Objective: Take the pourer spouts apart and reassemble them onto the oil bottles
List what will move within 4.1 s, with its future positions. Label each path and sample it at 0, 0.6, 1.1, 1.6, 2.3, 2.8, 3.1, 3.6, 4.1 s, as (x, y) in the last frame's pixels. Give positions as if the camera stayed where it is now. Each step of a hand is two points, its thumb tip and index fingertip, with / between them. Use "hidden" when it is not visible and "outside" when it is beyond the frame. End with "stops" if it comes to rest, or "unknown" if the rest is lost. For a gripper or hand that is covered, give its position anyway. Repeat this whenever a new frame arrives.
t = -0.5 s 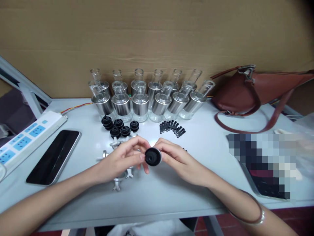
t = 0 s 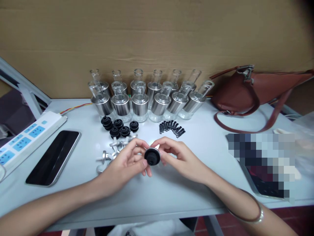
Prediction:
silver pourer spout: (156, 150) (153, 150) (153, 157) (153, 158) (151, 164) (151, 159) (153, 152) (153, 152) (166, 195)
black ribbed stopper: (152, 157) (153, 158) (153, 166) (153, 167) (151, 171) (152, 167) (153, 159) (153, 159) (164, 206)
left hand: (152, 158)/(148, 152) (153, 161)/(149, 152) (150, 170)/(152, 160) (148, 176)/(151, 165) (146, 179)/(148, 172) (145, 171)/(152, 164) (149, 166)/(153, 154) (153, 166)/(157, 152) (158, 212)/(170, 198)
right hand: (156, 152)/(150, 149) (155, 164)/(152, 153) (157, 174)/(157, 161) (157, 176)/(155, 161) (157, 183)/(159, 171) (155, 178)/(156, 163) (154, 166)/(159, 158) (155, 160)/(159, 161) (169, 146)/(168, 147)

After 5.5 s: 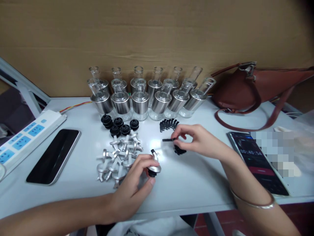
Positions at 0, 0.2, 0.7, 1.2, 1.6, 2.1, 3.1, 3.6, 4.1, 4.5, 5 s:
silver pourer spout: (155, 165) (154, 165) (154, 168) (156, 171) (157, 172) (157, 172) (157, 173) (157, 175) (155, 173) (153, 169) (151, 170)
black ribbed stopper: (153, 173) (151, 172) (150, 174) (152, 177) (154, 180) (153, 179) (154, 181) (154, 183) (153, 182) (150, 178) (149, 178)
black spout lever: (169, 140) (165, 156) (159, 149) (164, 159) (163, 162) (165, 162) (165, 163) (165, 164) (161, 160) (158, 157) (157, 159)
left hand: (150, 177)/(159, 167) (150, 176)/(158, 166) (152, 177)/(158, 168) (155, 181)/(152, 156) (157, 182)/(154, 152) (157, 182)/(155, 151) (159, 186)/(158, 154) (161, 189)/(159, 158) (160, 186)/(153, 156) (157, 180)/(151, 153) (155, 179)/(152, 152)
right hand: (176, 141)/(174, 141) (170, 159)/(169, 159) (163, 148)/(162, 147) (160, 153)/(158, 151) (158, 157)/(157, 157) (158, 156)/(155, 157) (167, 171)/(155, 156) (169, 173)/(158, 159) (167, 167)/(151, 154) (162, 170)/(148, 153) (161, 173)/(153, 155)

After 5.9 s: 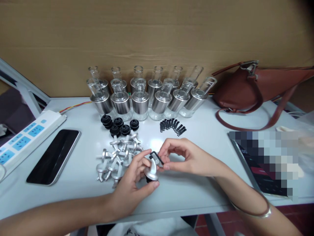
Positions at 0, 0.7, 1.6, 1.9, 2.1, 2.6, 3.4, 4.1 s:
silver pourer spout: (152, 172) (155, 173) (158, 181) (157, 178) (156, 178) (156, 180) (156, 182) (173, 160)
black ribbed stopper: (149, 180) (151, 179) (152, 186) (151, 185) (151, 184) (151, 186) (153, 189) (171, 171)
black spout lever: (158, 158) (161, 162) (166, 172) (163, 168) (162, 166) (162, 167) (159, 166) (171, 143)
left hand: (156, 181)/(151, 152) (158, 183)/(156, 154) (161, 192)/(162, 164) (160, 191)/(159, 160) (159, 189)/(156, 157) (161, 193)/(160, 160) (164, 197)/(155, 162) (165, 194)/(163, 151)
right hand: (161, 172)/(161, 161) (165, 168)/(155, 162) (169, 188)/(163, 170) (165, 180)/(160, 169) (164, 178)/(158, 169) (162, 181)/(165, 171) (158, 181)/(161, 173) (172, 144)/(167, 153)

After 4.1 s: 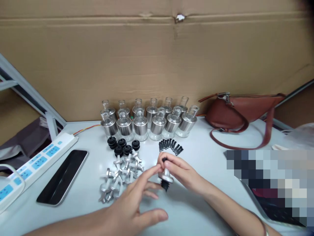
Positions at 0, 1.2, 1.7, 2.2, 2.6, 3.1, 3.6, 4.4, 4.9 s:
silver pourer spout: (166, 176) (184, 144) (172, 144) (162, 151) (160, 154) (160, 155) (159, 161) (145, 146) (112, 123)
black ribbed stopper: (165, 186) (180, 153) (169, 150) (160, 158) (160, 161) (160, 163) (159, 170) (145, 156) (113, 129)
black spout lever: (165, 160) (186, 136) (175, 135) (165, 140) (160, 143) (159, 144) (157, 149) (148, 135) (112, 115)
glass oil bottle with steel sleeve: (110, 127) (119, 173) (153, 196) (156, 205) (160, 208) (163, 211) (158, 212) (140, 212) (115, 151)
left hand: (161, 209)/(159, 168) (125, 178)/(112, 146) (159, 169)/(157, 163) (160, 172)/(156, 157) (164, 177)/(157, 152) (167, 180)/(158, 156) (166, 178)/(155, 165) (144, 158)/(141, 150) unknown
right hand: (164, 161)/(163, 170) (187, 149)/(179, 146) (171, 187)/(175, 137) (160, 176)/(157, 145) (162, 173)/(160, 153) (163, 175)/(160, 156) (161, 175)/(160, 162) (176, 163)/(167, 159) (171, 153)/(173, 153)

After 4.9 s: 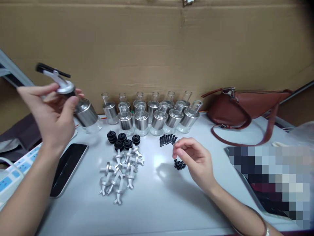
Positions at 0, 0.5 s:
silver pourer spout: (113, 116) (93, 103)
black ribbed stopper: (113, 122) (96, 108)
black spout lever: (112, 107) (89, 95)
glass oil bottle with steel sleeve: (114, 142) (104, 119)

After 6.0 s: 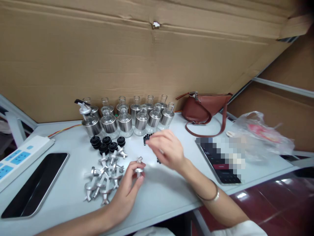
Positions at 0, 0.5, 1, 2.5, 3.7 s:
small black spout cap: hidden hidden (156, 154) (143, 156) (142, 157)

